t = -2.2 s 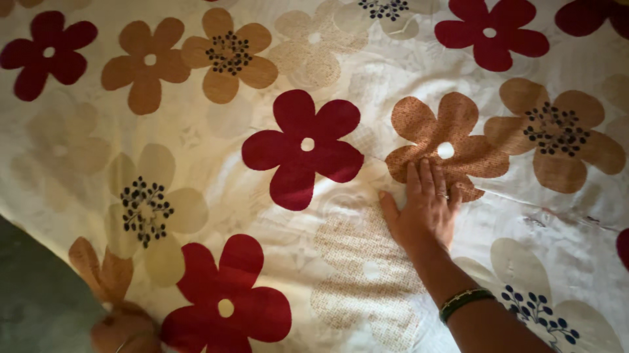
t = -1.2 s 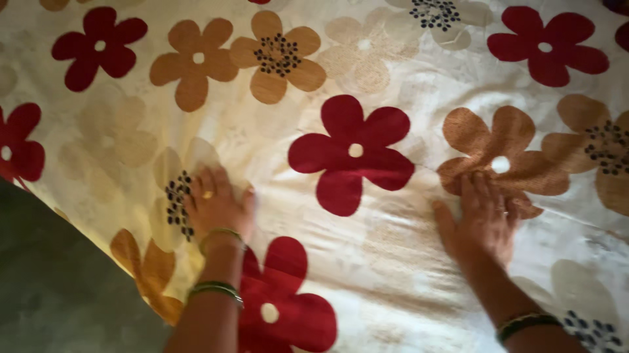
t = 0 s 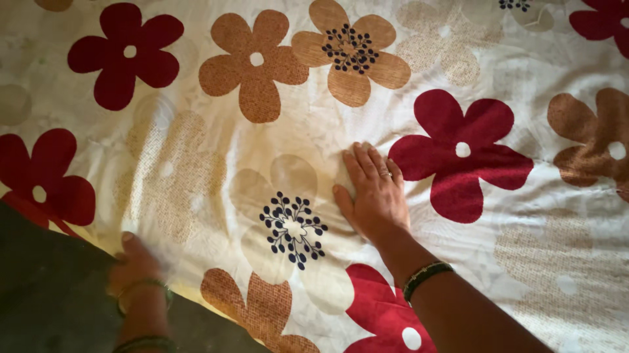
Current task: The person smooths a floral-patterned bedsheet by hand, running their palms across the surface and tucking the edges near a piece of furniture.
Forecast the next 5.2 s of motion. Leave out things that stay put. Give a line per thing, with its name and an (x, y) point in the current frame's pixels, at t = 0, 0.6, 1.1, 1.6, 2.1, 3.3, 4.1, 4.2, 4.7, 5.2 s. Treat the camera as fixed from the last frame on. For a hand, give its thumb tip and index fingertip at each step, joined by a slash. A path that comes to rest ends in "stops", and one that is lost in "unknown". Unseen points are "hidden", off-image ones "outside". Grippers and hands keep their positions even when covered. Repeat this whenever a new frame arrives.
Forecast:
cream floral bedsheet: (257, 59) (251, 57) (249, 56) (244, 56) (245, 53) (247, 54) (228, 47) (229, 48) (247, 54) (235, 50)
left hand: (131, 230)/(111, 255) (236, 171)/(212, 155) (241, 148)/(214, 118) (219, 150)/(183, 125) (213, 147)/(179, 120) (191, 110)/(176, 74) (101, 96)/(78, 68) (100, 95)/(77, 67) (54, 98)/(42, 94) (124, 78)/(115, 52)
right hand: (338, 186)/(349, 149) (336, 186)/(345, 150) (335, 186)/(345, 149) (332, 183)/(343, 147) (183, 116)/(198, 80) (194, 118)/(202, 81) (94, 61)/(119, 21) (93, 57)/(122, 22) (99, 56)/(126, 25) (104, 56)/(127, 24)

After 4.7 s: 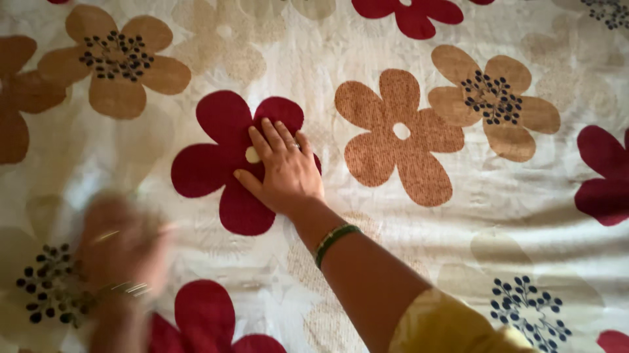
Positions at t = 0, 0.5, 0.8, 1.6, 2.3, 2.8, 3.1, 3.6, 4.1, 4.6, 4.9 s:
cream floral bedsheet: (401, 130) (398, 132) (398, 129) (397, 124) (377, 114) (347, 109) (326, 102) (328, 93) (305, 78) (296, 74) (307, 74)
left hand: (158, 230)/(130, 225) (234, 181)/(218, 153) (187, 175)/(150, 138) (139, 193)/(89, 162) (138, 193)/(87, 161) (100, 117)/(71, 74) (23, 111)/outside outside (3, 89)/outside (38, 87)/outside (21, 101)/outside
right hand: (236, 175)/(253, 126) (238, 172)/(253, 125) (238, 171)/(251, 125) (237, 169)/(250, 121) (221, 160)/(242, 115) (130, 116)/(158, 74) (129, 116)/(156, 75) (132, 114)/(158, 74) (132, 113)/(157, 73) (133, 114)/(158, 74) (128, 111)/(153, 70)

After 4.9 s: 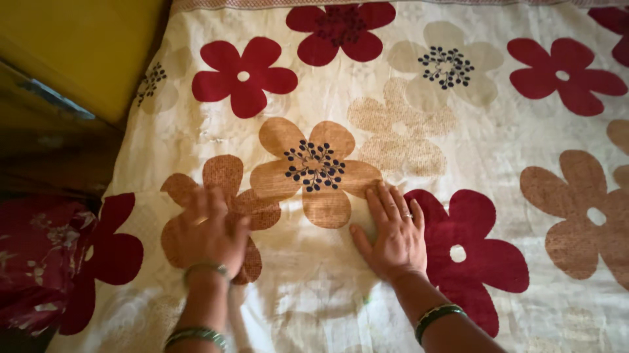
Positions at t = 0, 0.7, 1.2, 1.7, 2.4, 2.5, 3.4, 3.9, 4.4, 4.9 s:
cream floral bedsheet: (597, 216) (598, 223) (530, 272) (409, 281) (273, 271) (265, 272) (236, 293) (227, 329) (297, 311) (384, 346)
left hand: (245, 218)/(215, 191) (188, 301)/(149, 286) (137, 341)/(115, 315) outside outside outside outside outside/(36, 350) outside outside/(184, 351)
right hand: (355, 226)/(372, 186) (353, 223)/(369, 184) (191, 293)/(204, 242) (96, 332)/(82, 293) (67, 334)/(71, 327) (61, 331)/(68, 322) outside outside/(112, 341) outside outside/(246, 340)

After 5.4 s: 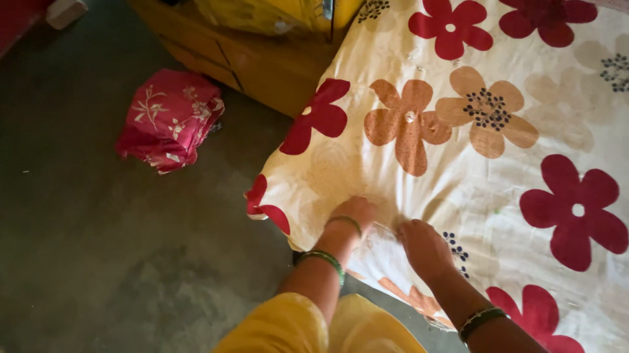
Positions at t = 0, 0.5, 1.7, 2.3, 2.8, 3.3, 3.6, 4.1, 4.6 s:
cream floral bedsheet: (609, 211) outside (566, 207) (536, 199) (556, 202) outside outside outside outside
left hand: (368, 217)/(370, 214) (377, 265)/(381, 257) (328, 240)/(333, 238) (261, 199)/(261, 194) (333, 204)/(330, 175) (380, 263)/(399, 239) (388, 259)/(390, 257) (470, 287)/(476, 275) (459, 289)/(459, 281)
right hand: (402, 234)/(405, 235) (427, 281)/(438, 270) (384, 271)/(391, 262) (345, 250)/(353, 247) (390, 258)/(414, 236) (468, 302)/(486, 289) (475, 317)/(473, 316) (528, 346)/outside outside

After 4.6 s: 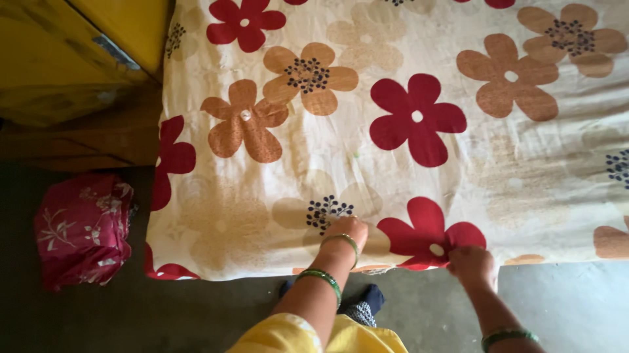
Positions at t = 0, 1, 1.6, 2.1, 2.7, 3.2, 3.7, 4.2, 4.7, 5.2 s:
cream floral bedsheet: (511, 76) (522, 75) (523, 71) (521, 70) (517, 74) (531, 69) (517, 76) (528, 74) (543, 74) (520, 76)
left hand: (351, 240)/(352, 232) (421, 220)/(424, 208) (435, 214)/(437, 208) (438, 203)/(468, 171) (452, 214)/(482, 196) (486, 199)/(509, 172) (545, 214)/(568, 196) (588, 201)/(594, 193) outside outside
right hand: (449, 262)/(453, 264) (495, 237)/(504, 236) (500, 219)/(503, 213) (534, 226)/(551, 218) (544, 249)/(544, 250) (529, 201)/(557, 183) (617, 240)/(625, 249) outside outside outside

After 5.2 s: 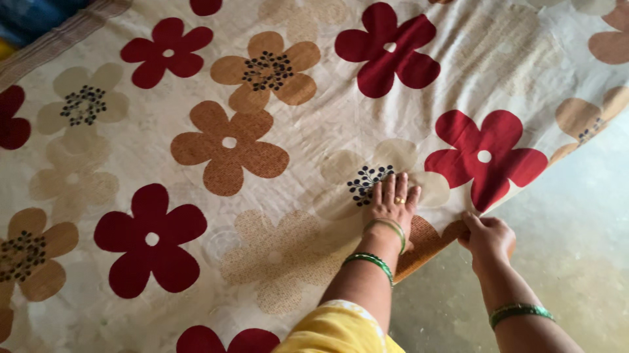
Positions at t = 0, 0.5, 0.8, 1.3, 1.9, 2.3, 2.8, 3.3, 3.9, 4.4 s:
cream floral bedsheet: (229, 142) (231, 138) (233, 134) (231, 137) (249, 125) (260, 119) (256, 125) (293, 104) (277, 111) (321, 67)
left hand: (406, 250)/(416, 182) (420, 176)/(431, 137) (428, 196)/(433, 132) (427, 201)/(433, 135) (488, 150)/(487, 100) (529, 147)/(529, 93) (544, 142)/(544, 88) (556, 111)/(540, 53) (559, 111)/(539, 55) (575, 94)/(547, 43)
right hand: (467, 215)/(468, 226) (442, 180)/(456, 155) (445, 170)/(468, 136) (512, 176)/(516, 189) (502, 131)/(505, 106) (562, 114)/(582, 96) (598, 117)/(597, 133) (563, 102)/(574, 71) outside/(626, 103) outside

